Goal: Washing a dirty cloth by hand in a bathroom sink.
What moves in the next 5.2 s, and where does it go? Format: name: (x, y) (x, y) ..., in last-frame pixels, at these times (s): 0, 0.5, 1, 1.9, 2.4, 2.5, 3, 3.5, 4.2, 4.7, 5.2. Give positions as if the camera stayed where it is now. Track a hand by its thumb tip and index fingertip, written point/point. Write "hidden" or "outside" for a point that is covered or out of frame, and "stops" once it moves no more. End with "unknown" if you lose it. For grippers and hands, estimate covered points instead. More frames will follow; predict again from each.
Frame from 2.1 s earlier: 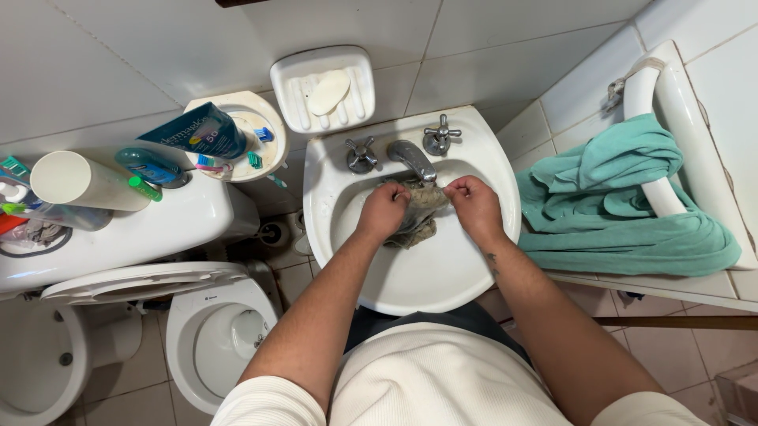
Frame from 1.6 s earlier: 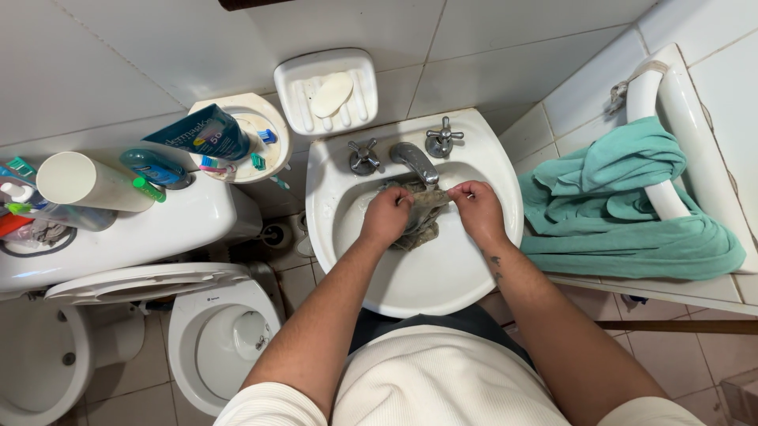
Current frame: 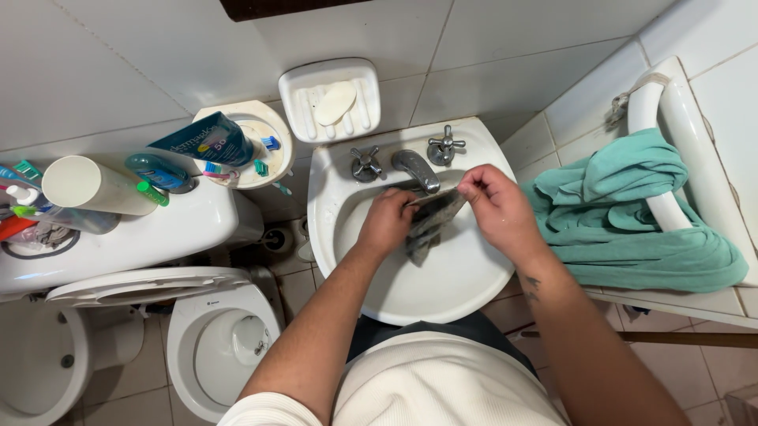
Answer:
dirty gray cloth: (431, 219) (441, 202) (451, 210) (454, 198) (463, 183) (464, 182) (460, 183) (442, 212) (451, 209) (455, 212) (445, 214)
left hand: (414, 210)/(417, 202) (414, 203)/(413, 196) (399, 200)/(405, 194) (418, 202)/(415, 197) (413, 208)/(412, 206) (412, 209)/(412, 205) (410, 216)/(409, 204) (372, 182)/(362, 178) (430, 167)/(425, 140) (437, 166)/(430, 141) (420, 211)/(421, 191)
right hand: (457, 186)/(459, 189) (494, 147)/(494, 151) (521, 184)/(522, 186) (541, 146)/(536, 142) (562, 132)/(550, 123) (565, 131)/(551, 123) (558, 136)/(539, 124) (562, 173)/(539, 179) (556, 173)/(530, 184) (556, 177)/(531, 189) (513, 176)/(493, 187)

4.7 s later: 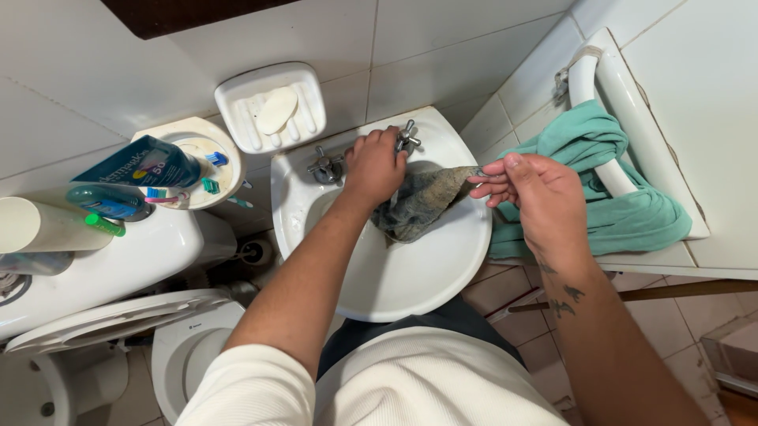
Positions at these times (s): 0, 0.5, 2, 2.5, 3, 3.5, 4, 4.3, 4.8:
dirty gray cloth: (419, 200) (412, 203) (405, 228) (403, 229) (394, 222) (413, 242) (407, 239) (403, 234) (408, 215)
left hand: (404, 156)/(395, 131) (391, 202)/(390, 183) (398, 266)/(389, 250) (383, 269)/(378, 268) (380, 271)/(378, 274) stops
right hand: (512, 155)/(490, 169) (468, 158)/(451, 171) (404, 230)/(406, 199) (374, 231)/(389, 207) (370, 211)/(387, 200) (397, 256)/(413, 231) (393, 261)/(399, 236) (381, 248)/(395, 231) (422, 218)/(417, 195)

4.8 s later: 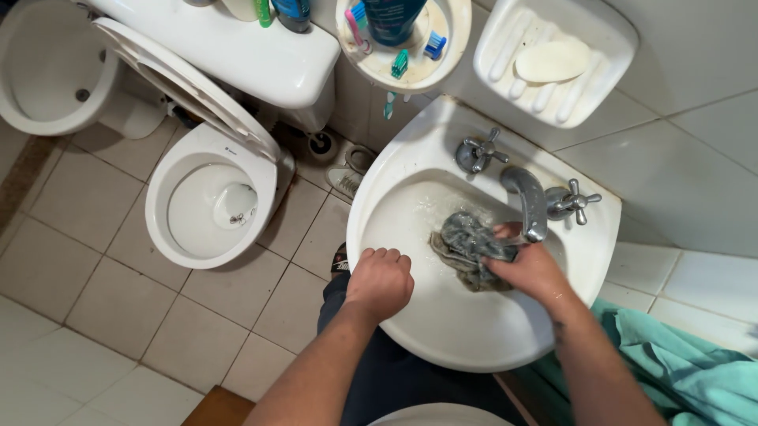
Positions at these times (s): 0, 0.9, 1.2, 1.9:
dirty gray cloth: (473, 248) (460, 250) (462, 247) (470, 271)
right hand: (483, 265)/(498, 240) (430, 235)/(448, 231) (435, 216)/(451, 218) (435, 298)/(455, 243)

